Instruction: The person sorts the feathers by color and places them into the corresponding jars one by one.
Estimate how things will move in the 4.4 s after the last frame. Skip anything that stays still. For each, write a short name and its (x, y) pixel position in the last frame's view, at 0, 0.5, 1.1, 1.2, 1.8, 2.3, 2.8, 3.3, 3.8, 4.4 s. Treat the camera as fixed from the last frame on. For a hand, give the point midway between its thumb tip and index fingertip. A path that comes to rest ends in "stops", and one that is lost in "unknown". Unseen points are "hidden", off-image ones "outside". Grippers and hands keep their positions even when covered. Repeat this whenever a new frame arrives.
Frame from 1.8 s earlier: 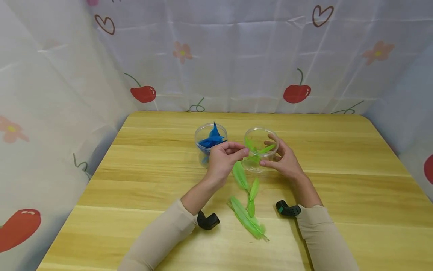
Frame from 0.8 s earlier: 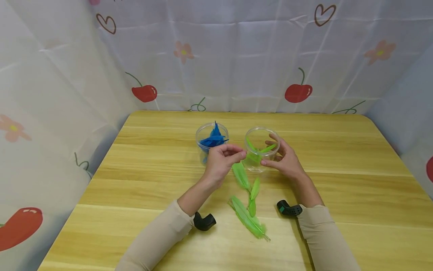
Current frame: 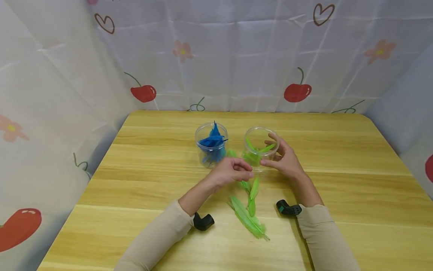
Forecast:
small light green feather: (255, 188) (255, 188) (255, 188) (255, 191) (255, 192) (254, 190) (256, 186) (258, 187) (259, 181) (260, 173)
left hand: (254, 173) (254, 180) (256, 187) (257, 189) (256, 192) (254, 191) (257, 187) (260, 188) (260, 182) (261, 175)

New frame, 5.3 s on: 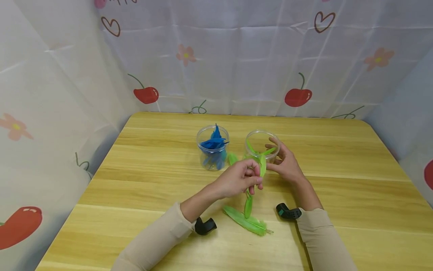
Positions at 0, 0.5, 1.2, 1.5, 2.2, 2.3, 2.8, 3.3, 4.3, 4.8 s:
small light green feather: (262, 167) (267, 156) (266, 150) (263, 148) (266, 147) hidden hidden hidden hidden hidden
left hand: (262, 178) (266, 164) (262, 153) (263, 152) (263, 152) (262, 150) (261, 150) (258, 154) (252, 173) (244, 181)

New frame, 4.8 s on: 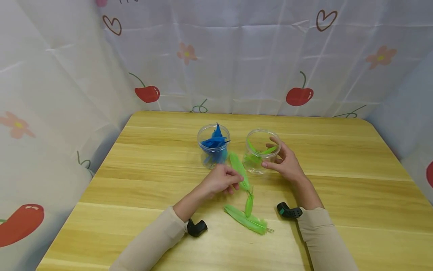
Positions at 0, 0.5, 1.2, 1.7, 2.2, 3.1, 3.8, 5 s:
broad green feather: (239, 172) (239, 172) (241, 171) (242, 173) (239, 172) (234, 166) (237, 161) hidden
left hand: (245, 180) (243, 187) (243, 189) (242, 187) (238, 185) (233, 182) (237, 178) (260, 152)

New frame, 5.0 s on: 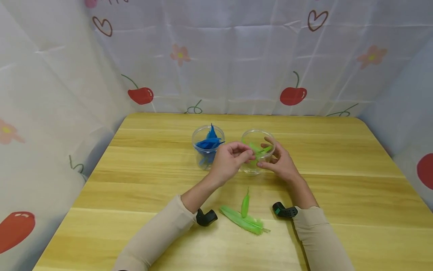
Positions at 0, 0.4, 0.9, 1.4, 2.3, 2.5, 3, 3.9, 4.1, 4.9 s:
left hand: (255, 152) (252, 153) (244, 159) (236, 168) (230, 194) (229, 198) (226, 204) (224, 211) (224, 211) (225, 215)

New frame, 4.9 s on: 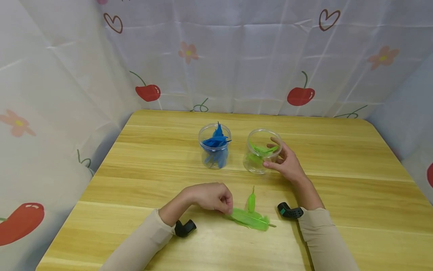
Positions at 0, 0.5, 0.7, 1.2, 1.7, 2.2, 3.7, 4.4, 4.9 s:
long fluffy green feather: (252, 219) (257, 221) (255, 217) (258, 187) (258, 159) (260, 146) hidden hidden hidden
left hand: (230, 213) (232, 215) (233, 213) (235, 193) (237, 173) (244, 159) (256, 149) (256, 168) (256, 176)

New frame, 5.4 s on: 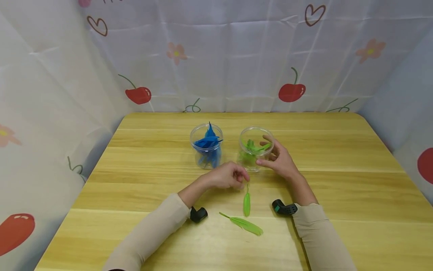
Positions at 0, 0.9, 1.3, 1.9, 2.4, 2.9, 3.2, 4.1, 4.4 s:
small narrow green feather: (247, 203) (254, 201) (253, 200) (254, 196) (257, 187) (259, 179) (256, 173) (258, 132) (256, 132)
left hand: (248, 185) (244, 193) (243, 194) (242, 194) (243, 189) (244, 185) (244, 181) (248, 141) (247, 138)

